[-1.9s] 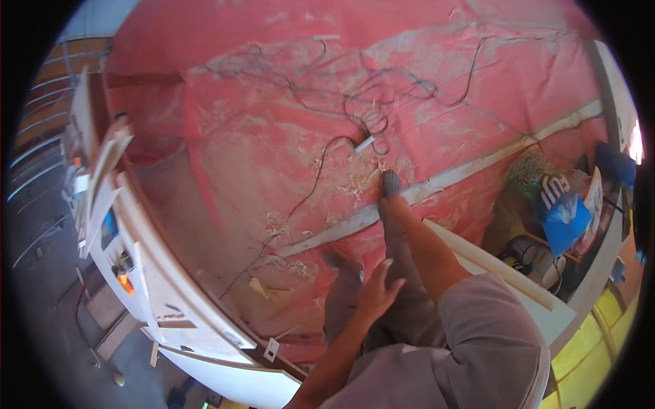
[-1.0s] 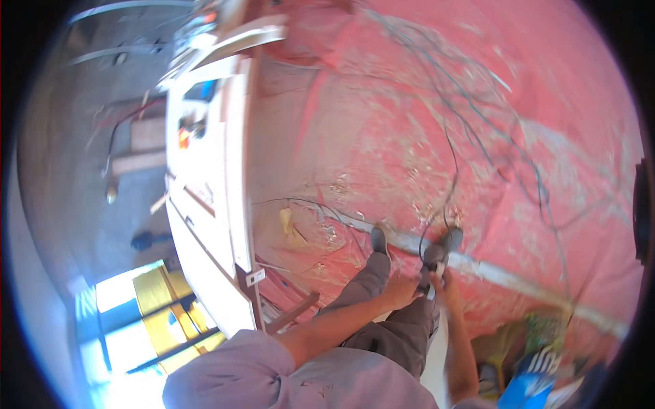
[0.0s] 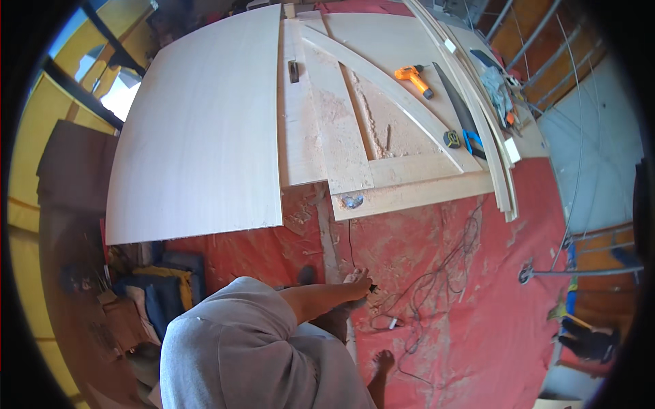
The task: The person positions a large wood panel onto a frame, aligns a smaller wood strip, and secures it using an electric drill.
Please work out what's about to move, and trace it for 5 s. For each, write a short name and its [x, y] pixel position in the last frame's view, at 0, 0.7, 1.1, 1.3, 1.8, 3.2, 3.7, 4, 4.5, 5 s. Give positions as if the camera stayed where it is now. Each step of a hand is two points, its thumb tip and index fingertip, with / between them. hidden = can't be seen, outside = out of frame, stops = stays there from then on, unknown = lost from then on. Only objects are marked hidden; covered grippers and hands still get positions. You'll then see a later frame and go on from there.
thin wood strip: hidden hidden hidden [187, 241] [187, 241] [141, 325] [153, 316] [183, 256] [265, 175] [287, 158]
black plug with cord: [372, 289] [289, 283] [267, 300] [239, 296] [212, 257] hidden hidden hidden hidden hidden
left hand: [358, 293]/[358, 287] [263, 289]/[264, 287] [250, 311]/[251, 311] [239, 295]/[241, 295] [221, 281]/[226, 282] [147, 325]/[147, 319] [159, 314]/[159, 308] [197, 265]/[194, 255] [265, 189]/[263, 188] [288, 167]/[285, 157]
right hand: [375, 352]/[377, 348] [350, 281]/[349, 275] [263, 272]/[265, 267] [224, 264]/[229, 264] [207, 243]/[212, 240] [164, 319]/[160, 317] [189, 316]/[177, 304] [229, 293]/[219, 270] [275, 217]/[282, 202] [368, 195]/[374, 198]

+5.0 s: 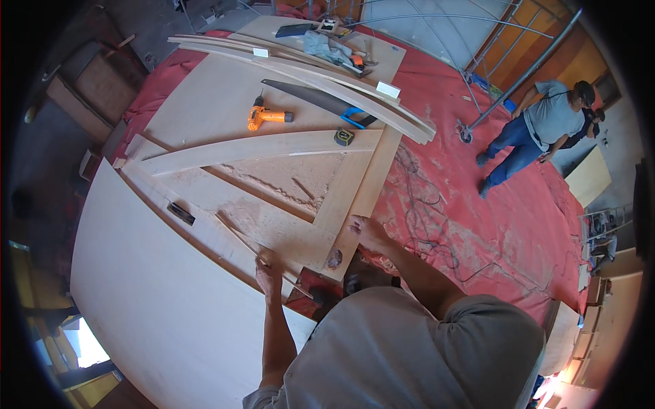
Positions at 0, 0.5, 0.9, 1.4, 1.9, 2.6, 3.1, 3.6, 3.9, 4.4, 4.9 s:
orange cordless drill: [265, 116] [265, 116] [265, 116] [262, 110] [312, 146] [293, 208] [272, 205] [254, 203] [256, 198] [257, 197] [203, 153]
thin wood strip: [262, 256] [252, 268] [246, 268] [251, 261] [254, 259] [257, 250] [258, 249] [259, 248] [260, 247] [240, 236] [209, 218]
left hand: [273, 262]/[261, 257] [267, 266]/[255, 265] [263, 268]/[249, 264] [268, 267]/[253, 259] [269, 262]/[250, 259] [278, 261]/[258, 254] [280, 259]/[261, 253] [280, 257]/[266, 255] [277, 257]/[260, 253] [254, 242]/[239, 239] [216, 224]/[205, 221]
right hand: [347, 227]/[352, 223] [358, 139]/[358, 135] [347, 136]/[346, 132] [264, 123]/[269, 114] [302, 160]/[305, 159] [291, 219]/[293, 213] [275, 218]/[280, 210] [265, 216]/[269, 208] [266, 213]/[271, 205] [262, 211]/[267, 203] [206, 165]/[209, 163]

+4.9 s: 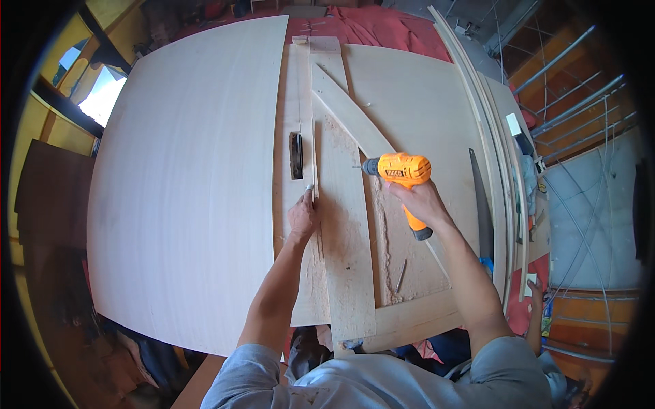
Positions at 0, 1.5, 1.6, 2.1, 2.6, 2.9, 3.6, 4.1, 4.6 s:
orange cordless drill: [403, 175] [344, 52] [343, 51] [342, 36] [341, 33] [350, 39] [379, 101] stops
left hand: [315, 202]/[310, 187] [318, 215]/[312, 195] [318, 215]/[312, 195] [317, 214]/[312, 195] [317, 214]/[311, 194] stops
right hand: [389, 185]/[390, 182] [337, 61]/[343, 60] [337, 61]/[343, 60] [335, 48]/[338, 46] [335, 46]/[340, 46] [340, 51]/[346, 52] [348, 67]/[355, 62] [303, 35]/[302, 37] [248, 160]/[252, 152]

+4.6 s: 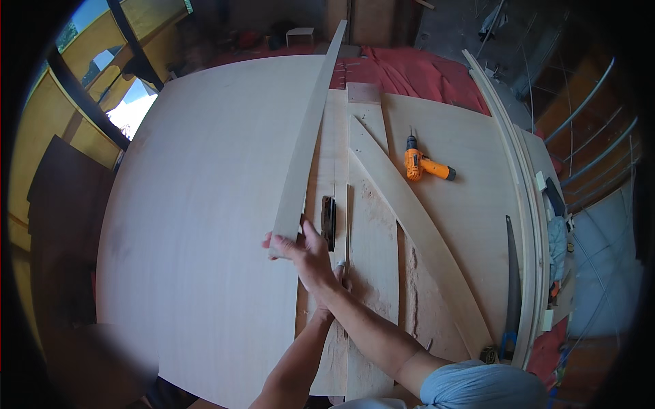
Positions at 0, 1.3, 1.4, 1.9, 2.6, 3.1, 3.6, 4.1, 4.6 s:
thin wood strip: [348, 251] [340, 241] [339, 241] [347, 242] [336, 243] [327, 238] [339, 243] [343, 238] [343, 235]
triangular wooden frame: [407, 266] [407, 266] [406, 272] [410, 269] [401, 277] [384, 298] [398, 302] [409, 276] [408, 275]
long wooden batten: [309, 128] [253, 241] stops
left hand: [353, 282]/[345, 263] [341, 252]/[338, 242] [341, 251]/[336, 241] [347, 252]/[342, 241] [338, 253]/[335, 245] [341, 249]/[335, 241] [348, 250]/[339, 247] [349, 249]/[344, 243] [347, 247]/[343, 241]
right hand: [279, 235]/[284, 222] [404, 305]/[413, 299] [397, 294]/[408, 287] [383, 271]/[402, 261] [416, 299]/[431, 287] [452, 398]/[445, 401] [447, 398]/[438, 394] stops

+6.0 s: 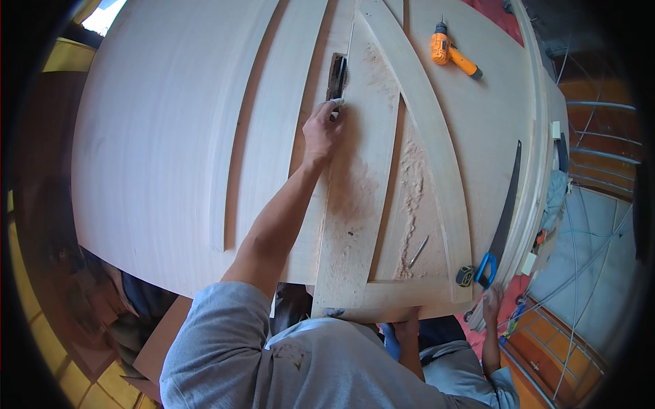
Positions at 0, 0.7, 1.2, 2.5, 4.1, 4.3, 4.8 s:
orange cordless drill: [446, 51] [446, 51] [446, 51] hidden [432, 41] [430, 33] [416, 27]
triangular wooden frame: [402, 158] [402, 159] [402, 159] [401, 139] stops
left hand: [345, 111]/[340, 102] [344, 111]/[339, 101] [343, 111]/[337, 102] [337, 107]/[330, 99] [340, 124]/[335, 110] stops
right hand: [420, 305]/[407, 300] [421, 305]/[411, 300] [421, 305]/[411, 299] [418, 295]/[419, 299] [445, 53]/[444, 38] [446, 42]/[438, 24] [435, 34]/[422, 14]

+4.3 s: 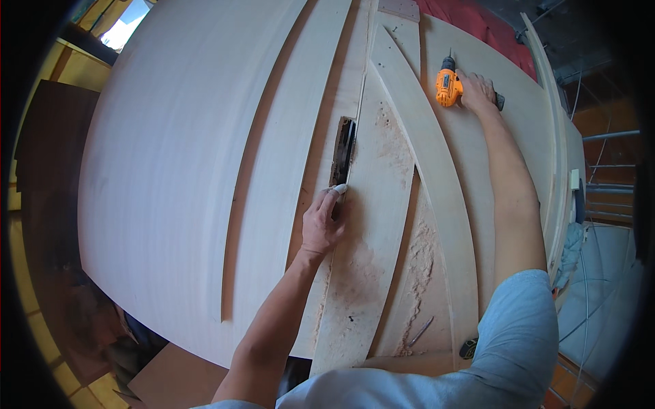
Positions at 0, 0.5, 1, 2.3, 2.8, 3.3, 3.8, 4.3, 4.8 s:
orange cordless drill: [452, 88] [438, 80] [438, 81] [437, 80] [436, 80] [436, 78] [436, 78] [437, 79] [439, 84]
left hand: [348, 203]/[343, 187] [349, 203]/[345, 187] [351, 205]/[346, 188] [349, 204]/[345, 189] [349, 204]/[345, 187] [347, 198]/[338, 182] [348, 184]/[338, 181] [347, 184]/[340, 184] [352, 187]/[346, 185]
right hand: [468, 94]/[459, 72] [456, 84]/[442, 60] [456, 95]/[450, 68] [455, 93]/[447, 66] [455, 94]/[448, 67] [449, 94]/[449, 67] [447, 96]/[449, 67] [449, 97]/[450, 67] [450, 104]/[457, 81]

